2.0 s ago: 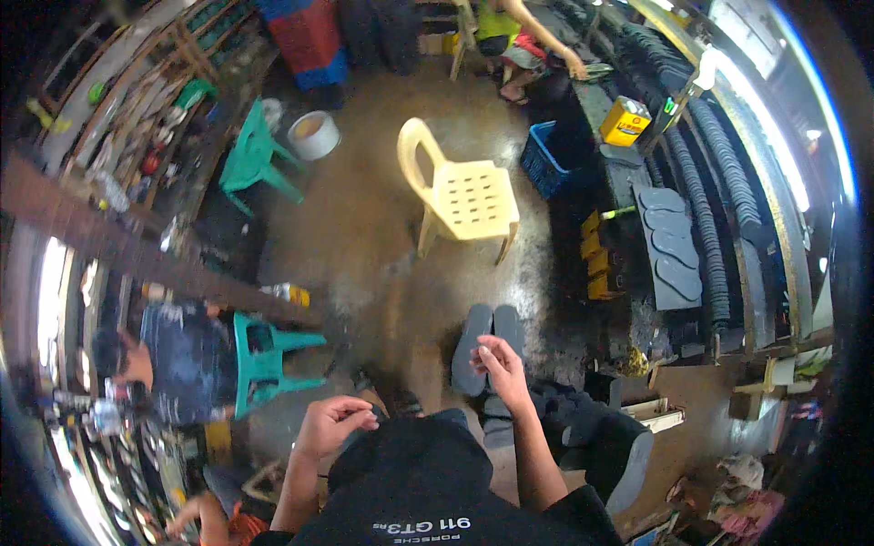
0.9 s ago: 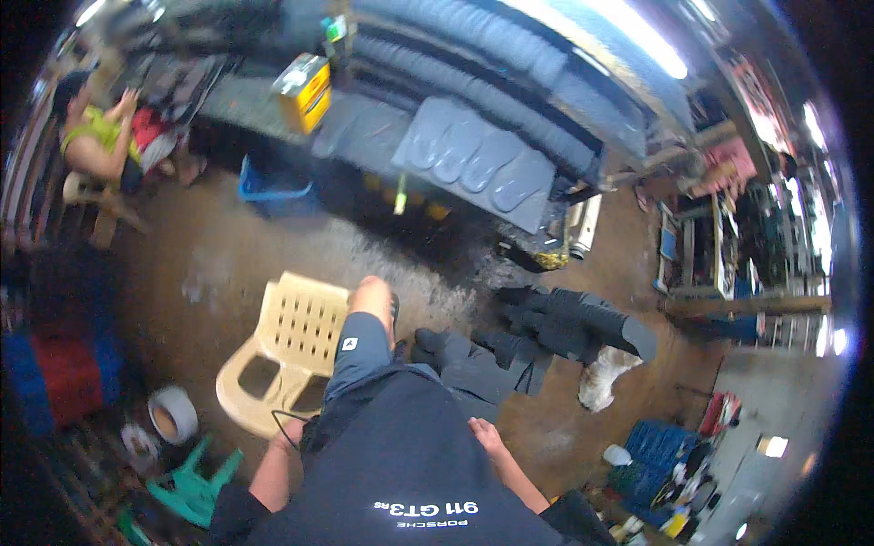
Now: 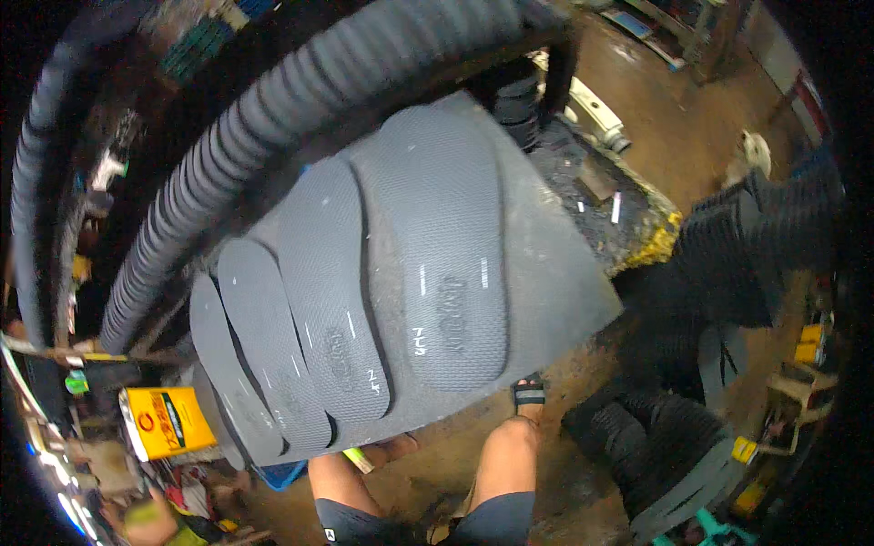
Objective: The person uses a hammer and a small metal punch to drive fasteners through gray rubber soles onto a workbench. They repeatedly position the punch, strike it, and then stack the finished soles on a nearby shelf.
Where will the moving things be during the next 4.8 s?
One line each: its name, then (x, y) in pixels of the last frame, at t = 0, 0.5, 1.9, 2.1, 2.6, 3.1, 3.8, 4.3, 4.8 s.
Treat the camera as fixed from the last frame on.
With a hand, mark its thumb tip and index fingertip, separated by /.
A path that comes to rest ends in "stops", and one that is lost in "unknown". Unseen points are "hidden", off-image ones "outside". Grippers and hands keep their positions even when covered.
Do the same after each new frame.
cream plastic chair: outside (443, 510) (459, 502) stops
left hand: (345, 507)/(348, 506) (394, 543)/(401, 542) (415, 515)/(432, 514) (417, 524)/(432, 524) outside outside outside (388, 545)/(418, 545) (401, 538)/(417, 533)
right hand: (489, 483)/(496, 482) (518, 452)/(520, 455) (513, 437)/(515, 441) (539, 432)/(539, 436) (481, 527)/(476, 521) outside (591, 447)/(590, 445) (584, 443)/(584, 435) (576, 430)/(567, 433)

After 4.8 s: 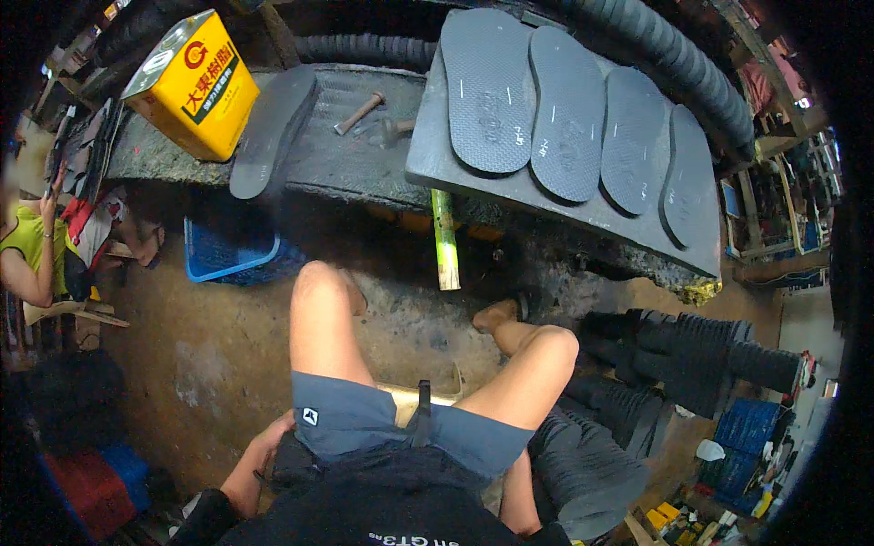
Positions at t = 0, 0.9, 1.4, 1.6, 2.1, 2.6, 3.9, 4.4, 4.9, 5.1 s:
gray board with four rubber soles: (579, 134) (579, 134) (578, 145) (525, 233) (423, 384) (423, 351) stops
green-handled claw hammer: (444, 221) (444, 221) (444, 221) (444, 221) (444, 221) (444, 221) (582, 422) (688, 540) (591, 443) (450, 422)
small blue-gripped punch: hidden hidden hidden hidden (426, 96) (426, 96) (320, 260) (295, 276) (307, 282) (310, 271)
left hand: (299, 414)/(313, 418) (328, 170)/(330, 177) (421, 50)/(409, 97) (304, 125)/(338, 163) (284, 358)/(297, 352) (292, 314)/(273, 327) (317, 254)/(322, 240) (306, 275)/(311, 255) (316, 279)/(320, 260) (315, 266)/(323, 259)
right hand: (520, 408)/(511, 406) (720, 299)/(725, 291) (721, 210)/(699, 214) (708, 314)/(675, 322) (554, 416)/(546, 435) (561, 371)/(571, 380) (534, 412)/(545, 416) unknown

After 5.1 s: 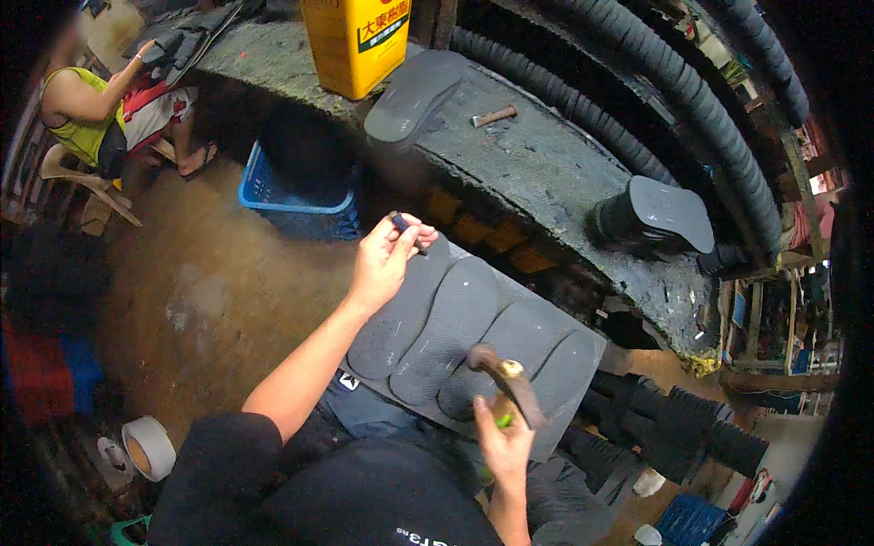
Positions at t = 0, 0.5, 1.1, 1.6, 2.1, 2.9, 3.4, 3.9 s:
green-handled claw hammer: (501, 407) (453, 376) (564, 215) (447, 323) (501, 353) (562, 383) (618, 423) (658, 387)
small blue-gripped punch: (408, 232) (412, 231) (442, 236) (445, 241) (458, 254) (492, 267) (532, 295) (546, 301)
left hand: (413, 229)/(421, 226) (420, 231)/(428, 230) (444, 249)/(442, 241) (450, 239)/(459, 242) (465, 260)/(469, 261) (499, 265)/(504, 268) (539, 294)/(542, 295) (544, 312)/(547, 310)
right hand: (478, 401)/(487, 399) (450, 396)/(464, 368) (573, 198)/(532, 178) (431, 342)/(443, 338) (488, 367)/(487, 373) (471, 371)/(467, 376) (535, 428)/(524, 436) (588, 406)/(567, 409)

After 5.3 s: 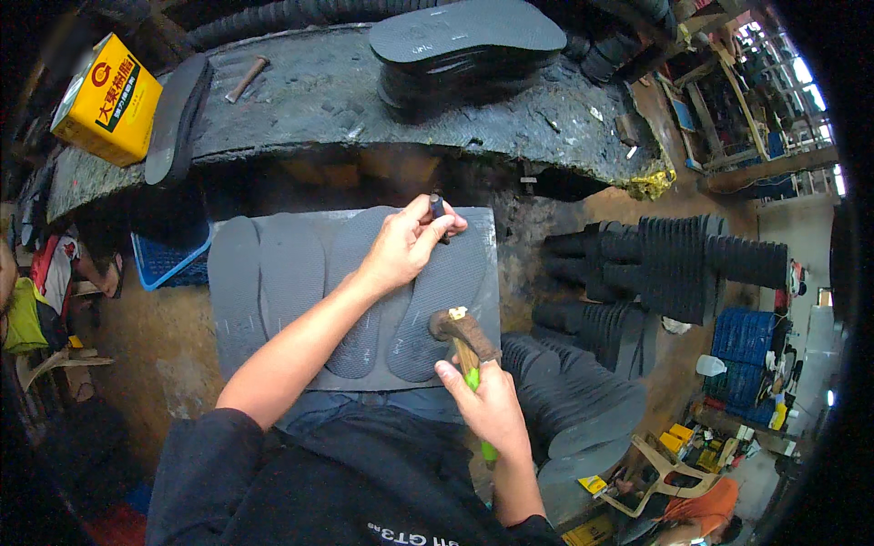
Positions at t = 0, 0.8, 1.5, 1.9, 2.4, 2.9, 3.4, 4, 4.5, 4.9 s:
green-handled claw hammer: (471, 371) (491, 333) (490, 345) (502, 359) (363, 375) (313, 373) (313, 371) (323, 372) (328, 388) (339, 376)
small blue-gripped punch: (440, 216) (351, 158) (350, 78) stops
rusty metal chisel punch: (247, 79) (247, 79) (248, 67) (219, 317) (211, 335) (209, 336) (214, 329) (224, 317) (235, 327) (246, 329)
left hand: (448, 220)/(453, 218) (359, 148)/(370, 152) (260, 75)/(261, 73) (216, 314)/(223, 306) (220, 332)/(214, 316) (224, 332)/(221, 321) (236, 327)/(233, 318) (240, 316)/(239, 305) (253, 324)/(249, 315) (268, 325)/(258, 315)
right hand: (448, 360)/(459, 351) (466, 327)/(481, 317) (478, 327)/(479, 337) (511, 322)/(502, 336) (335, 378)/(351, 376) (292, 381)/(300, 362) (290, 377)/(311, 375) (304, 382)/(316, 364) (307, 397)/(335, 384) (316, 388)/(330, 374)

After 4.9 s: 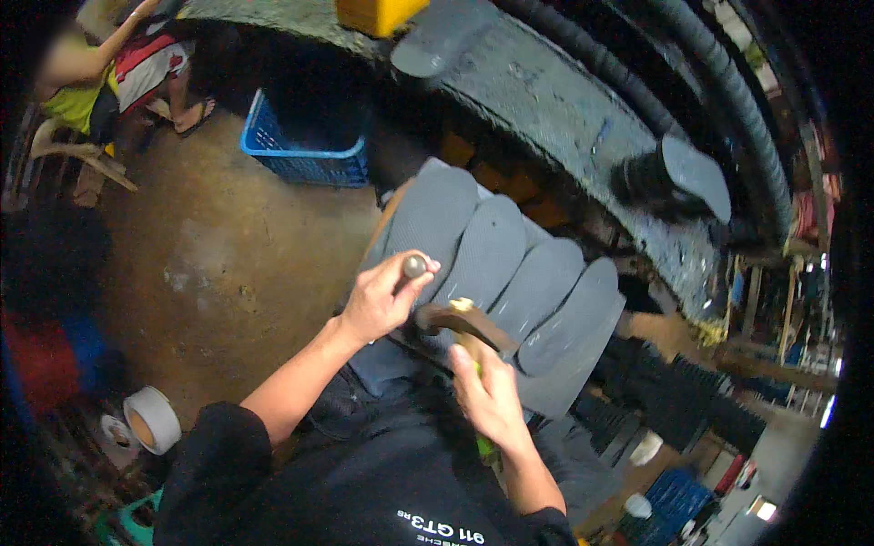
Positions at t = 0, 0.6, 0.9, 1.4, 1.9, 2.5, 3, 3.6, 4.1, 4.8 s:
green-handled claw hammer: (472, 356) (448, 342) (481, 380) (485, 376) (495, 371) (468, 385) (597, 428) (496, 398) (519, 397) (551, 402)
rusty metal chisel punch: (414, 269) (394, 242) (432, 269) (431, 277) (458, 280) (456, 287) (481, 303) (469, 286) (484, 293) (502, 298)
left hand: (429, 276)/(427, 262) (402, 238)/(407, 235) (442, 275)/(448, 269) (445, 289)/(452, 279) (457, 291)/(457, 278) (466, 297)/(471, 288) (478, 309)/(485, 296) (480, 292)/(485, 285) (494, 303)/(496, 294) (502, 308)/(508, 291)
right hand: (451, 358)/(455, 349) (430, 340)/(440, 335) (466, 378)/(467, 363) (474, 370)/(470, 376) (476, 366)/(482, 354) (447, 386)/(468, 380) (598, 433)/(562, 418) (481, 388)/(484, 370) (511, 391)/(505, 385) (542, 390)/(545, 370)

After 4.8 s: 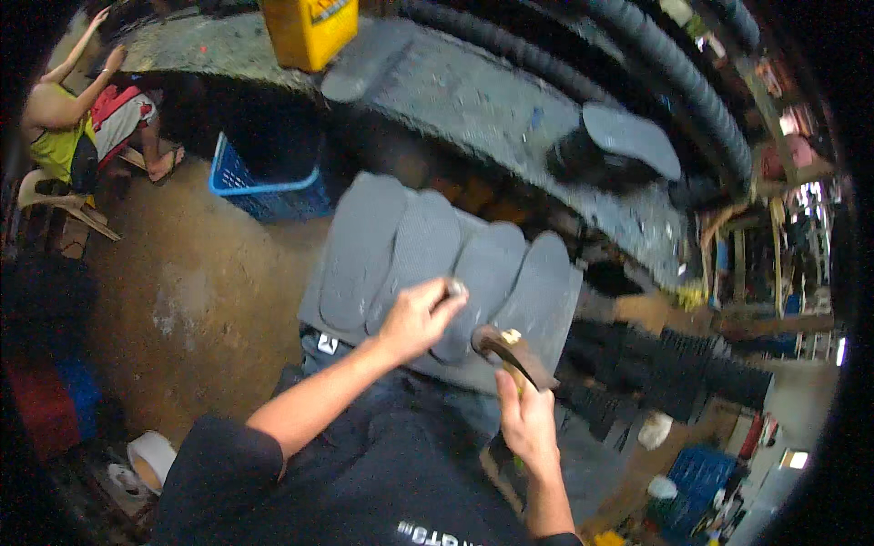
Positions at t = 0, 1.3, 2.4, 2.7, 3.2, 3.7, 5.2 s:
green-handled claw hammer: (513, 382) (636, 415) (519, 384) (515, 386) (644, 396) (508, 393) (537, 403)
rusty metal chisel punch: (455, 291) (491, 312) (499, 288) (498, 287) (527, 308) (518, 300) hidden
left hand: (456, 300)/(459, 283) (487, 322)/(492, 307) (507, 298)/(512, 290) (505, 298)/(512, 291) (518, 320)/(528, 304) (524, 308)/(529, 298) (423, 240)/(403, 229)
right hand: (500, 370)/(504, 351) (603, 419)/(580, 414) (509, 371)/(507, 362) (504, 374)/(502, 364) (605, 395)/(589, 371) (497, 387)/(502, 380) (539, 384)/(526, 403)

